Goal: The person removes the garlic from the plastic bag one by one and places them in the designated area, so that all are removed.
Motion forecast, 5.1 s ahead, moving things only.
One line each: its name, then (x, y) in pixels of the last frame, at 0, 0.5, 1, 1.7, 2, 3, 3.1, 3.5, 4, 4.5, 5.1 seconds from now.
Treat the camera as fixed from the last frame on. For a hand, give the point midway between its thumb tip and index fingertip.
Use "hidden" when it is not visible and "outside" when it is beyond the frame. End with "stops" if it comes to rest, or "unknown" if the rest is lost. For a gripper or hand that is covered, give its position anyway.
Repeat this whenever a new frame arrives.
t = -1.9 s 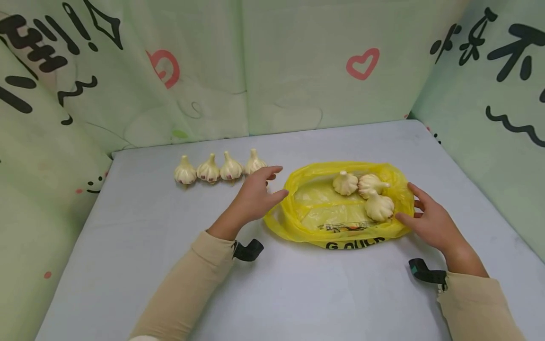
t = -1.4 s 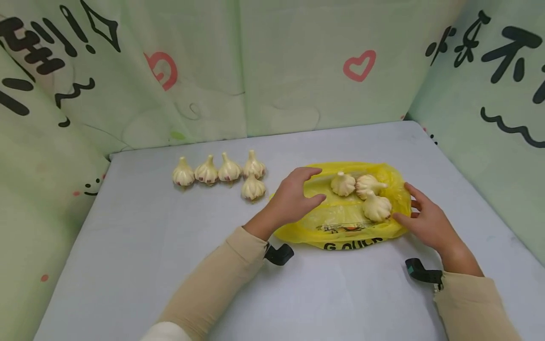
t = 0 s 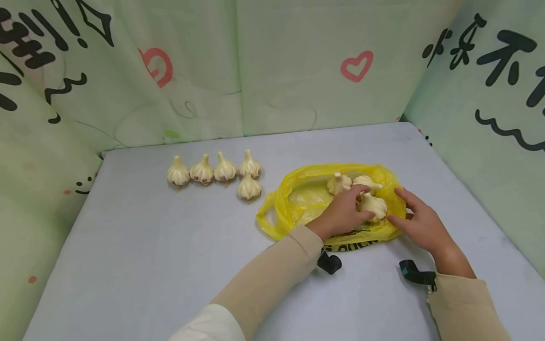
white garlic bulb: (374, 208) (374, 211) (373, 211) (371, 211) (369, 210) (357, 207) (357, 207) (374, 207) stops
left hand: (378, 201) (378, 205) (376, 210) (377, 210) (373, 208) (364, 201) (365, 203) (364, 204) (365, 204) (372, 204) (377, 207)

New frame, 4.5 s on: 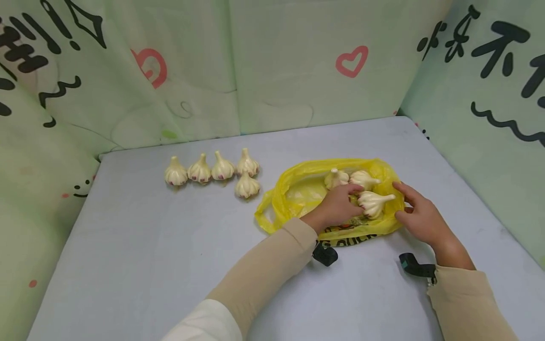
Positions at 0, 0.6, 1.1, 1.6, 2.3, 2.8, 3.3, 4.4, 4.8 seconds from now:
white garlic bulb: (371, 204) (373, 204) (375, 207) (374, 208) (367, 202) (348, 191) (330, 186) (249, 170) (230, 173)
left hand: (370, 200) (375, 203) (373, 206) (378, 206) (370, 201) (352, 192) (333, 186) (253, 171) (236, 175)

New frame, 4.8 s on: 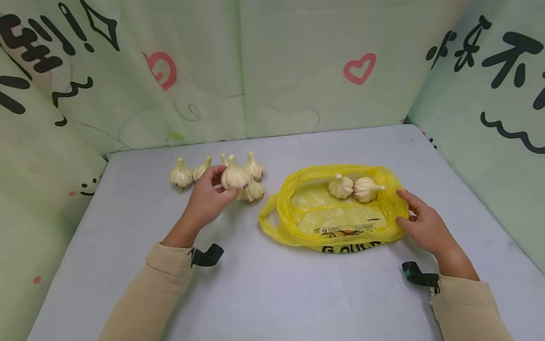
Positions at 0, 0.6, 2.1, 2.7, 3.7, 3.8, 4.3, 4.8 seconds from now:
white garlic bulb: (235, 176) (225, 184) (226, 191) stops
left hand: (241, 178) (231, 185) (231, 191) (236, 179) (336, 188) (341, 189) (345, 187) (348, 191)

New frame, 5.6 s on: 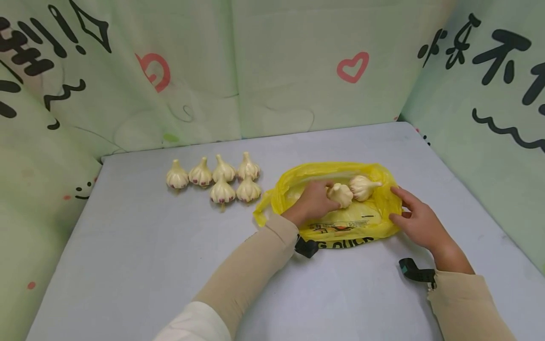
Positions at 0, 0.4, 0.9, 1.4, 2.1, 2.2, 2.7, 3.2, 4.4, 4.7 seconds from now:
white garlic bulb: (340, 195) (341, 196) (342, 197) (340, 199) (329, 187) (325, 186) (307, 187) (286, 183) (228, 180) (219, 183)
left hand: (343, 194) (344, 193) (348, 193) (345, 196) (334, 186) (331, 186) (316, 186) (294, 182) (241, 174) (232, 179)

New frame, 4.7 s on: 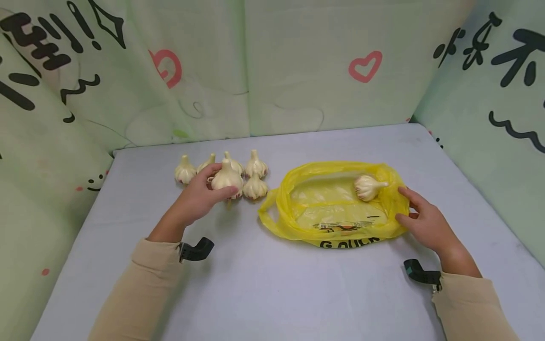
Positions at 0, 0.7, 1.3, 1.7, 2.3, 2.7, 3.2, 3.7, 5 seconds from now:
white garlic bulb: (227, 180) (207, 176) (205, 180) (202, 182) (203, 189) stops
left hand: (239, 177) (218, 171) (214, 178) (211, 180) (210, 189) (211, 192) (209, 191) (209, 189) (255, 176)

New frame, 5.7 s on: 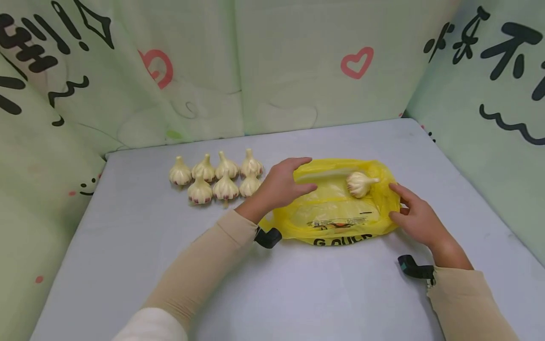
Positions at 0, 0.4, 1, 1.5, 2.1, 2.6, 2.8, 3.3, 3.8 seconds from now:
left hand: (320, 173) (348, 176) (357, 183) (362, 183) (364, 188) (362, 184) (365, 186) stops

